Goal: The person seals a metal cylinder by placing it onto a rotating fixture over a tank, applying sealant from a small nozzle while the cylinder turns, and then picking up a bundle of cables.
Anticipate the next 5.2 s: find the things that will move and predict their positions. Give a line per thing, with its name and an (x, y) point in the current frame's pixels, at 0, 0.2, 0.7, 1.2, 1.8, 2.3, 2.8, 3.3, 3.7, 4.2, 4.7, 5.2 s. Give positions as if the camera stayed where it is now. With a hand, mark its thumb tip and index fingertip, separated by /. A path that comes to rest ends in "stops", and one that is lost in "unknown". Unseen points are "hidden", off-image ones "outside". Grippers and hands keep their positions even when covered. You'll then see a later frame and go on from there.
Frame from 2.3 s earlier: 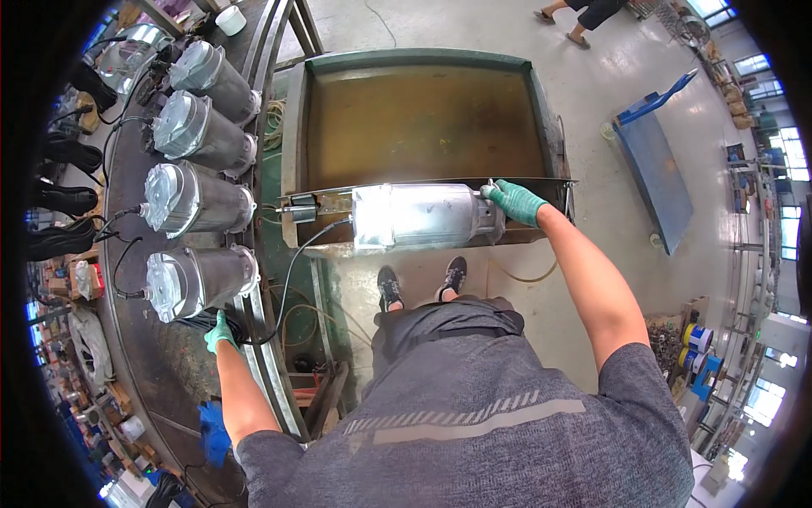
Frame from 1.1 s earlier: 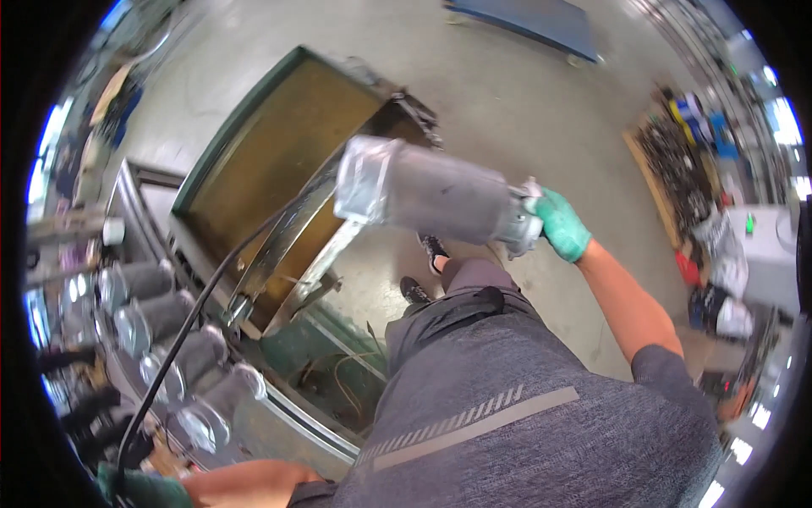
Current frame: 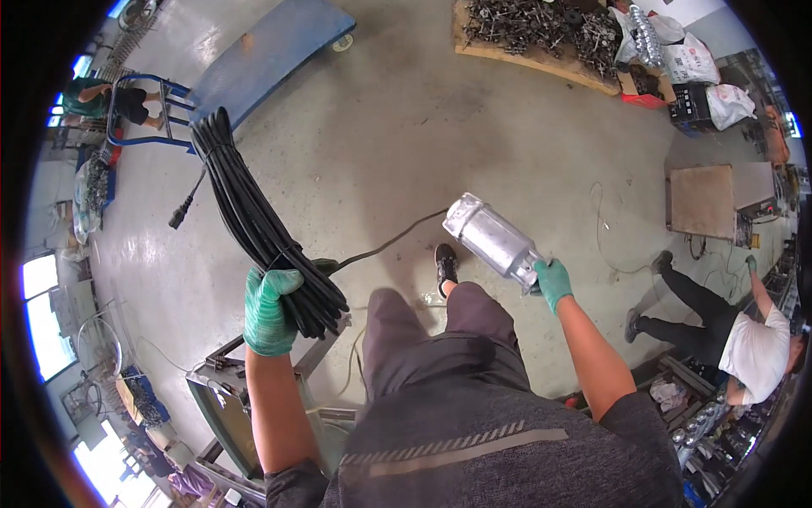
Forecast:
silver metal cylinder (pump motor): (492, 239) (466, 188) (393, 119) (379, 113) stops
black cable bundle: (260, 226) (261, 186) (255, 167) (269, 167) (345, 138) stops
left hand: (293, 276)/(301, 248) (280, 198)/(289, 185) (267, 135)/(272, 139) (287, 145)/(291, 155) (338, 165)/(328, 166) (503, 331)/(506, 332) (549, 322)/(547, 321) (538, 341)/(536, 337) (526, 413)/(527, 407) outside outside outside
right hand: (536, 261)/(538, 265) (511, 202)/(523, 207) (434, 119)/(444, 117) (410, 100)/(417, 101) (439, 112)/(448, 110) (442, 85)/(444, 87) (413, 121)/(411, 121) (406, 204)/(407, 199) (374, 301)/(378, 297) (283, 440)/(282, 434) outside unknown

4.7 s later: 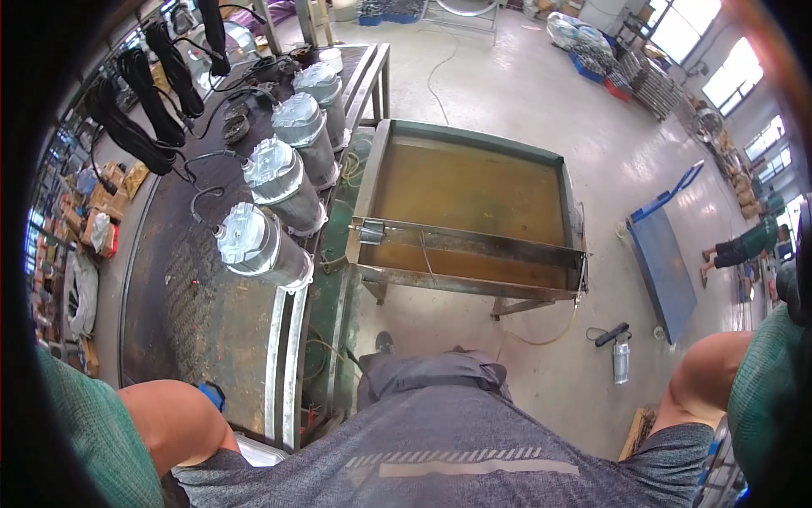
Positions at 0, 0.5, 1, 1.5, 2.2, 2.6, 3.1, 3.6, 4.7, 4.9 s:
silver metal cylinder (pump motor): (263, 248) (263, 248) (263, 248) (263, 248) (263, 248) (263, 248) (263, 248) (260, 253) (459, 269) (463, 269)
black cable bundle: (127, 130) (127, 130) (127, 130) (127, 130) (132, 131) (129, 150) (218, 264) stops
left hand: (85, 354)/(77, 323) (48, 285)/(42, 248) (59, 308)/(49, 262) (98, 231)/(97, 223) (167, 142)/(156, 144) (157, 198)/(138, 191) (201, 261)/(205, 260) (201, 226)/(219, 253) (395, 250)/(389, 266) (398, 274)/(394, 285)

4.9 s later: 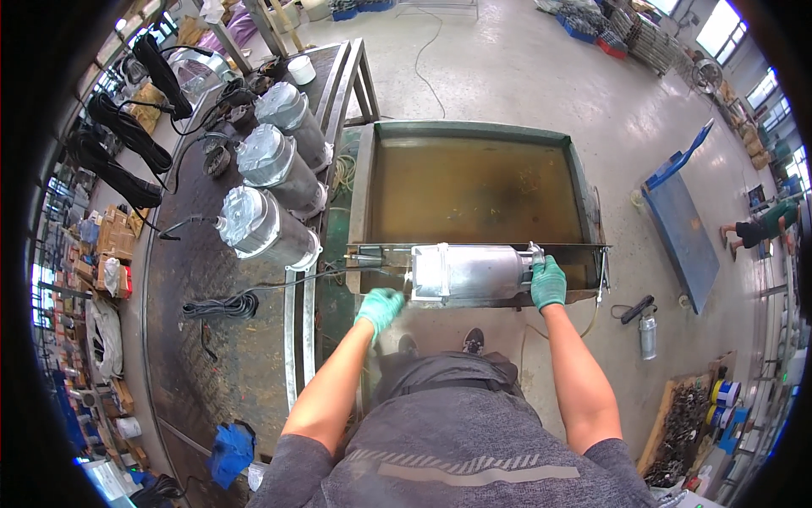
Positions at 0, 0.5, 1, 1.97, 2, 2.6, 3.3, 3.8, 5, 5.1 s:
silver metal cylinder (pump motor): (472, 273) (467, 271) (458, 275) (444, 275) (446, 274) (464, 274) (473, 277) stops
metal pliers: hidden hidden hidden (589, 271) (590, 271) (541, 277) (534, 269) stops
left hand: (402, 295)/(400, 305) (443, 328)/(443, 309) (429, 327)/(424, 316) (406, 284)/(387, 251) (407, 285)/(387, 250) (436, 291)/(408, 252) (439, 293)/(416, 250) stops
right hand: (536, 255)/(540, 266) (531, 249)/(537, 260) (524, 257)/(530, 267) (593, 281)/(596, 279) (592, 281)/(593, 280) (548, 288)/(551, 278) (541, 285)/(538, 278) (541, 276)/(549, 273) (534, 271)/(547, 266) (537, 275)/(550, 272)

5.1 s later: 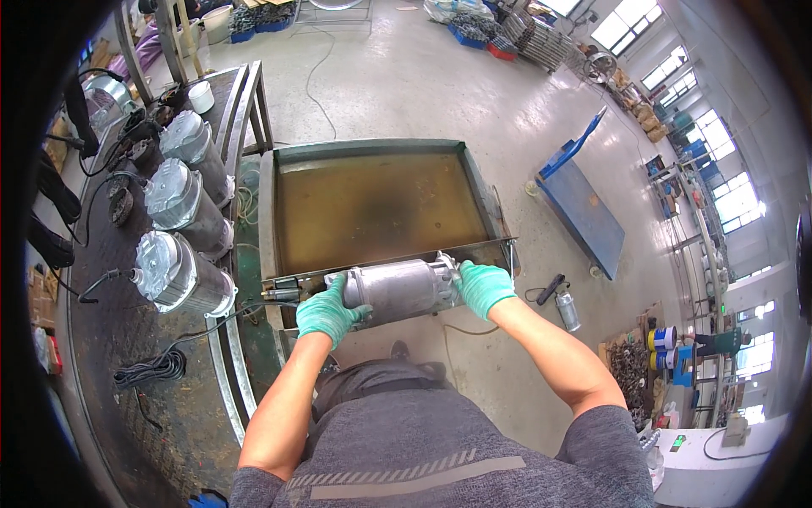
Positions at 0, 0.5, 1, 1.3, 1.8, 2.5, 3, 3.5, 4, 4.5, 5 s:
metal pliers: (455, 276) (455, 276) (453, 274) (449, 274) (448, 274) (443, 265) (442, 265) (439, 269) (448, 271) (443, 276) (513, 257)
left hand: (370, 313)/(340, 274) (369, 313)/(340, 274) (370, 313)/(340, 273) (370, 312)/(340, 273) (369, 313)/(341, 272) (367, 313)/(337, 273) (369, 311)/(336, 272) (367, 313)/(333, 273) (369, 312)/(334, 272) (360, 315)/(328, 275) (351, 314)/(321, 275)
right hand: (457, 278)/(469, 274) (456, 282)/(469, 276) (455, 278)/(466, 270) (459, 278)/(453, 262) (449, 280)/(455, 266) (457, 284)/(451, 271) (452, 281)/(451, 268) (441, 279)/(439, 265) (440, 282)/(453, 269) (433, 277)/(449, 272) (493, 277)/(504, 272)

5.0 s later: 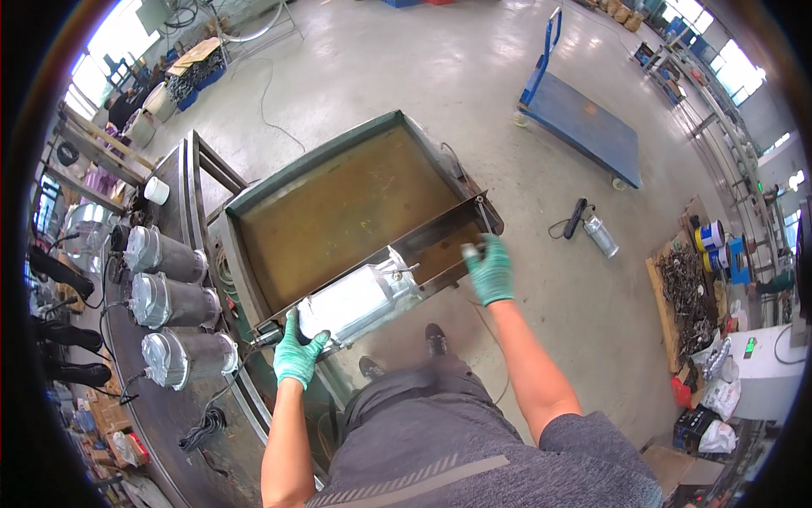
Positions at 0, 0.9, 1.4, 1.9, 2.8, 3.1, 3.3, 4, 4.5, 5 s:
metal nozzle with hose: (487, 218) (474, 218) (526, 191) (427, 271) (412, 272) (412, 273) (412, 274) (499, 212) (490, 204) (497, 222)
left hand: (328, 336)/(292, 308) (328, 334)/(294, 310) (329, 336)/(294, 311) (334, 333)/(296, 310) (336, 334)/(300, 312) (337, 335)/(301, 311) (337, 334)/(301, 311) (329, 332)/(294, 308) (338, 331)/(297, 312) (260, 330)/(262, 330)
right hand: (465, 249)/(481, 238) (465, 230)/(480, 219) (521, 201)/(513, 197) (423, 270)/(421, 260) (411, 288)/(413, 277) (409, 290)/(413, 278) (409, 288)/(411, 278) (498, 219)/(499, 214) (486, 204)/(486, 191) (402, 270)/(410, 235)

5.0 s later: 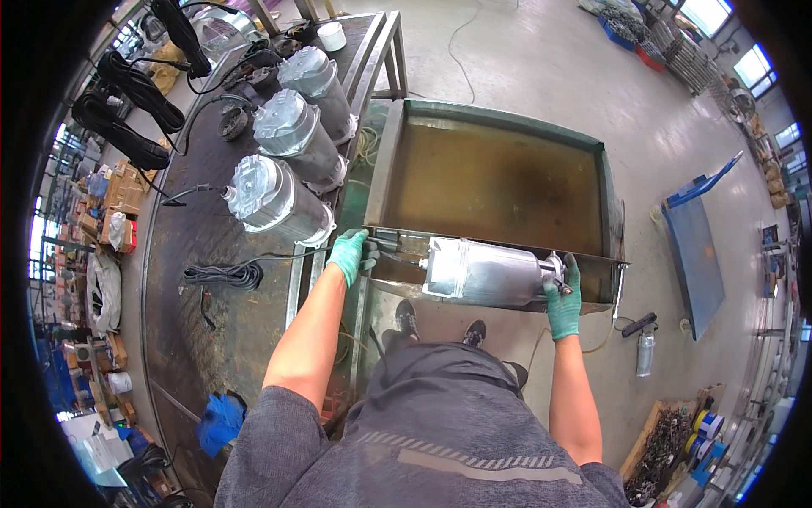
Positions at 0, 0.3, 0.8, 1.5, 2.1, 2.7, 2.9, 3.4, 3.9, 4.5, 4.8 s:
silver metal cylinder (pump motor): (492, 273) (493, 275) (497, 273) (500, 273) (496, 274) (486, 273) (479, 271) (476, 271) (473, 269) (480, 273) (479, 273)
metal socket driver tool: (379, 244) (383, 253) (394, 266) (399, 264) (404, 265) (407, 260) (402, 262) (397, 260) stops
left hand: (365, 231)/(366, 232) (376, 235)/(372, 242) (397, 263)/(398, 262) (404, 258)/(414, 258) (407, 276)/(410, 256) (407, 268)/(412, 251) (396, 254)/(403, 244) (396, 271)/(404, 244) (394, 268)/(400, 242) (399, 264)/(396, 244) (394, 239)/(401, 251)
right hand: (545, 278)/(566, 255) (550, 271)/(560, 256) (553, 270)/(563, 255) (555, 270)/(563, 256) (552, 271)/(561, 257) (544, 275)/(558, 258) (537, 275)/(552, 256) stops

